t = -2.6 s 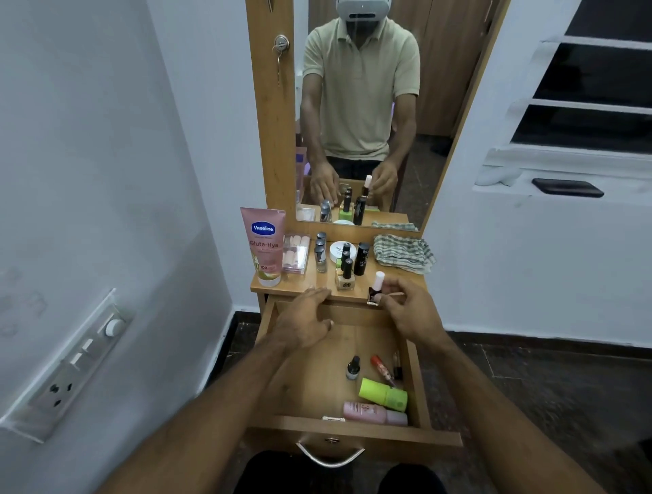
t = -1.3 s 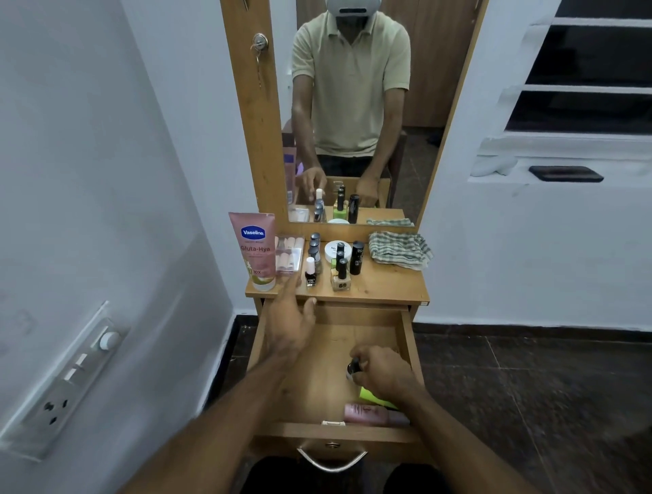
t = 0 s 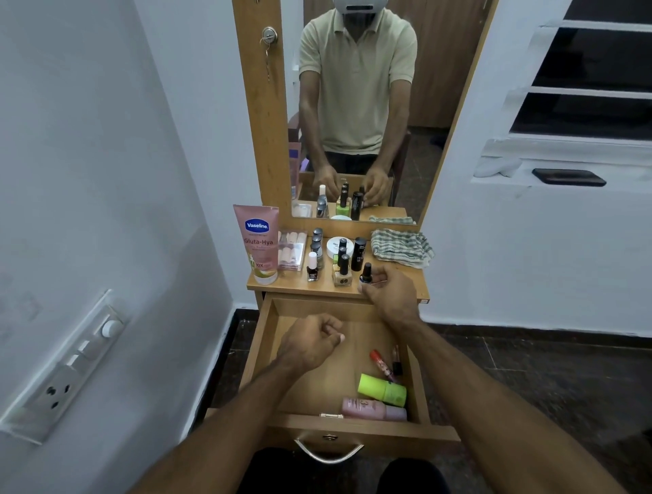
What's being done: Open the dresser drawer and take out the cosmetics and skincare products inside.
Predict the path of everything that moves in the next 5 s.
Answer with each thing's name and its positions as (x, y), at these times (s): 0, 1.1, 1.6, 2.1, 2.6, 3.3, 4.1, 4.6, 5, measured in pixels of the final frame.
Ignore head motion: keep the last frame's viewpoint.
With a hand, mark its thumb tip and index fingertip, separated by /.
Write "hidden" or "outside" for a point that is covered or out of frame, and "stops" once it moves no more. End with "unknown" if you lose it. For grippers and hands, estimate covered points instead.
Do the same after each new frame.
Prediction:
red and pink lip balm tube: (381, 365) (359, 344) (358, 319) (368, 309) (377, 296) (375, 264) stops
slim clear vial with black cap: (396, 362) (396, 362) (396, 362) (396, 362) (396, 362) (396, 362) (373, 345) (357, 334) (360, 313)
left hand: (343, 336)/(340, 330) (344, 357)/(344, 346) (358, 340)/(358, 335) (358, 321)/(357, 309) (365, 294)/(367, 278) (341, 324)/(345, 316) (344, 349)/(347, 344) (348, 348)/(357, 331) (356, 326)/(358, 323)
right hand: (358, 286)/(370, 273) (356, 343)/(357, 330) (361, 313)/(363, 300) (378, 306)/(383, 300) (371, 310)/(374, 303) (374, 270)/(377, 262) (386, 351)/(391, 345) (360, 336)/(357, 333) (362, 299)/(359, 315)

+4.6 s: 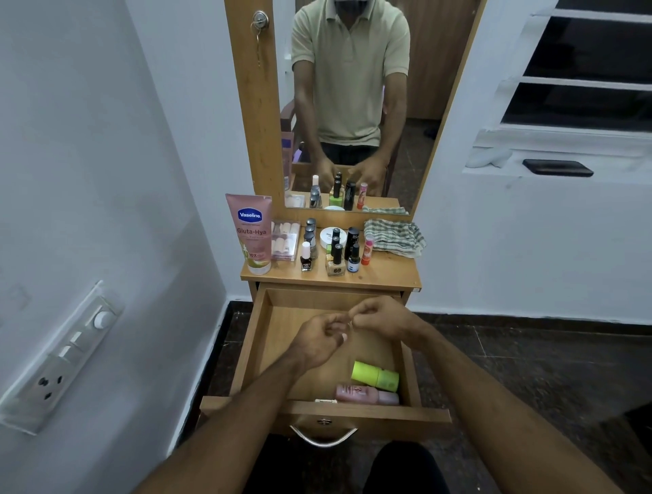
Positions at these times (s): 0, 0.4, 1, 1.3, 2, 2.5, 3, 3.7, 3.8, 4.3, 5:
slim clear vial with black cap: (349, 322) (353, 301) (372, 267) stops
neon green bottle: (375, 376) (375, 376) (375, 376) (375, 376) (373, 376) (362, 359) (357, 306) (396, 266) (395, 263) (387, 251) (386, 252)
pink bottle with pale cap: (367, 395) (367, 395) (367, 395) (367, 395) (367, 395) (367, 395) (367, 395) (367, 395) (367, 395) (367, 395) (354, 345)
left hand: (342, 336)/(350, 320) (349, 314)/(350, 312) (343, 319)/(344, 309) (337, 321)/(338, 313) (349, 344)/(341, 303) (345, 369)/(342, 350) (365, 337)/(351, 320) (376, 319)/(368, 298) (369, 326)/(363, 310) (350, 367)/(352, 355) (345, 365)/(339, 352)
right hand: (353, 324)/(350, 321) (355, 288)/(351, 303) (369, 270)/(370, 264) (370, 272)/(376, 259) (374, 376)/(365, 357) (362, 361)/(360, 345) (352, 307)/(355, 283) (387, 275)/(398, 254) (387, 273)/(398, 251) (383, 272)/(394, 254) (363, 329)/(369, 317)

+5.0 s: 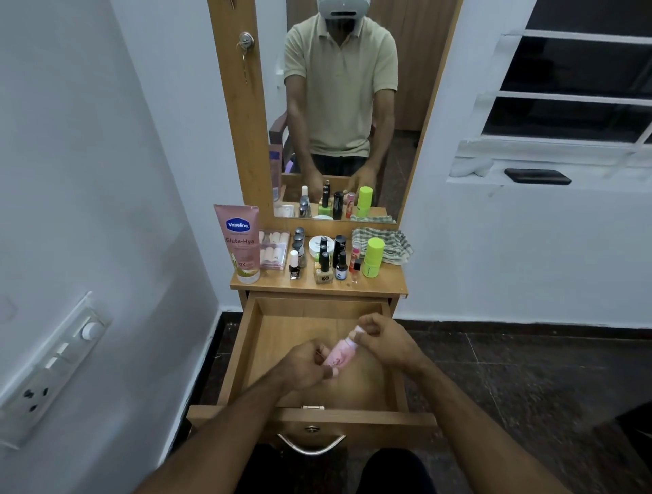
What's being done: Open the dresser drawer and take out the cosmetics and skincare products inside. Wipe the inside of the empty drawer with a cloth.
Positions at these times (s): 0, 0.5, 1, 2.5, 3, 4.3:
pink bottle with pale cap: (342, 352) (309, 301) (276, 257) stops
green and white checked cloth: (387, 244) (387, 244) (387, 244) (387, 244) (384, 242) (345, 347)
left hand: (334, 373)/(328, 360) (305, 323)/(303, 310) (260, 303)/(259, 294) (324, 308)/(327, 299) (376, 299)/(379, 291) (338, 339)/(350, 344)
right hand: (351, 336)/(357, 325) (312, 303)/(311, 270) (274, 255)/(273, 228) (366, 232)/(366, 221) (395, 273)/(384, 247) (349, 344)/(353, 331)

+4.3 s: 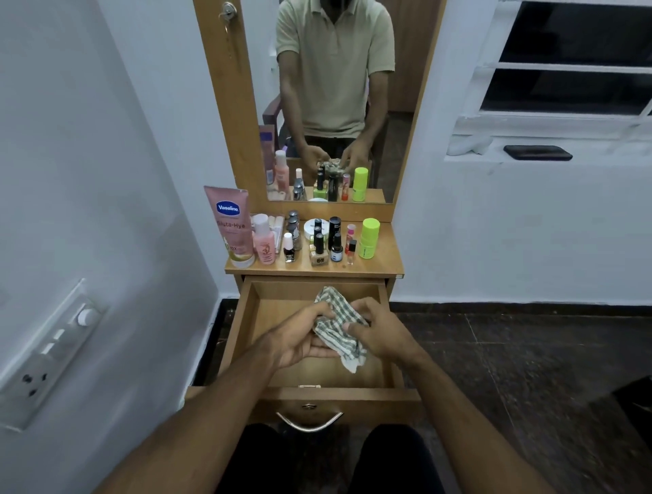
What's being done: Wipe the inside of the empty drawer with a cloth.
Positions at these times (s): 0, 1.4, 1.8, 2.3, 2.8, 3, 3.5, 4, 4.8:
green and white checked cloth: (340, 326) (290, 302) (264, 301) (248, 303) (247, 301) (248, 300) (252, 370) (293, 367) (332, 364)
left hand: (334, 318)/(345, 324) (253, 306)/(248, 287) (245, 305)/(237, 288) (242, 304)/(238, 289) (242, 304)/(237, 291) (241, 304)/(239, 291) (240, 304)/(239, 291) (263, 307)/(257, 288) (287, 314)/(275, 300)
right hand: (344, 324)/(349, 311) (291, 326)/(288, 304) (263, 327)/(262, 305) (259, 328)/(259, 304) (259, 320)/(261, 305) (261, 320)/(259, 307) (267, 383)/(263, 390) (288, 384)/(290, 384) (334, 380)/(330, 379)

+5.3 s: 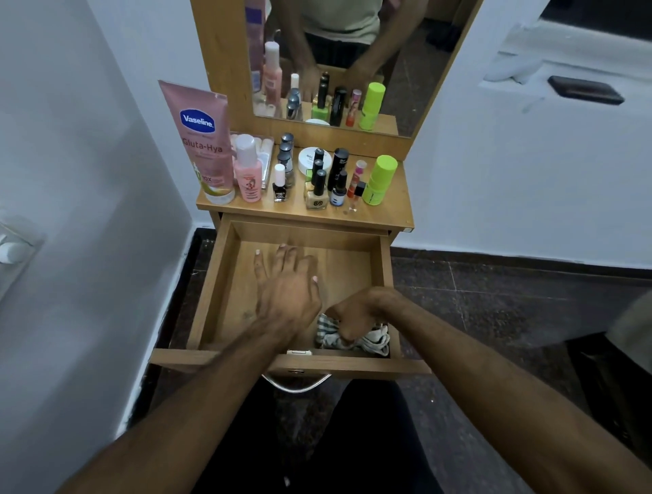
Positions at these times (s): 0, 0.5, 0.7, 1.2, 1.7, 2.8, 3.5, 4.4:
green and white checked cloth: (352, 336) (341, 336) (346, 323) (345, 305) (348, 274) (346, 256) (339, 256) (330, 261)
left hand: (314, 278)/(306, 256) (309, 280)/(303, 256) (311, 279)/(305, 254) (303, 284)/(299, 259) (302, 286)/(298, 261) (302, 295)/(294, 272) (304, 303)/(294, 269) (306, 306)/(295, 268)
right hand: (351, 337)/(338, 332) (342, 350)/(338, 337) (339, 323)/(336, 312) (349, 347)/(342, 316) (336, 290)/(354, 288) (339, 280)/(354, 260) (330, 279)/(338, 278) (332, 277)/(339, 266)

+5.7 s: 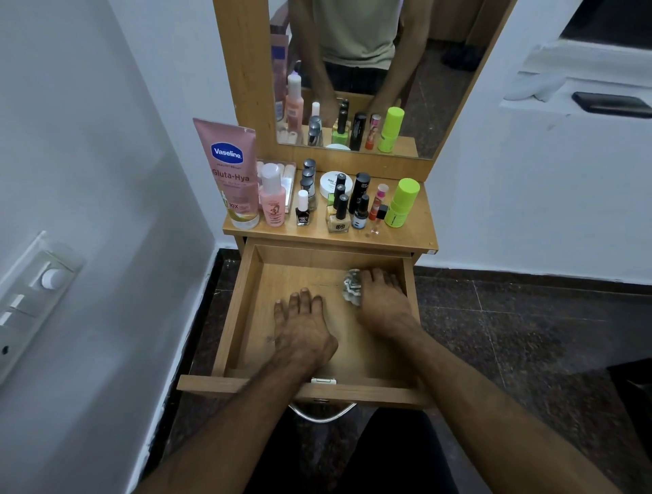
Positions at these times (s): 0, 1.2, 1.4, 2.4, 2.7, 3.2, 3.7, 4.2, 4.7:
green and white checked cloth: (357, 287) (362, 285) (347, 282) (265, 277) (265, 283) (266, 282) (260, 336) (275, 353) (227, 350)
left hand: (325, 333)/(316, 291) (325, 331)/(317, 292) (329, 321)/(314, 291) (251, 292)/(239, 264) (256, 291)/(238, 263) (259, 289)/(235, 262) (237, 298)/(243, 270) (207, 318)/(205, 302) (196, 332)/(204, 319)
right hand: (360, 306)/(361, 275) (350, 305)/(351, 273) (332, 297)/(336, 271) (265, 292)/(272, 270) (267, 295)/(265, 271) (269, 293)/(269, 272) (257, 345)/(261, 326) (293, 357)/(289, 359) (229, 366)/(226, 369)

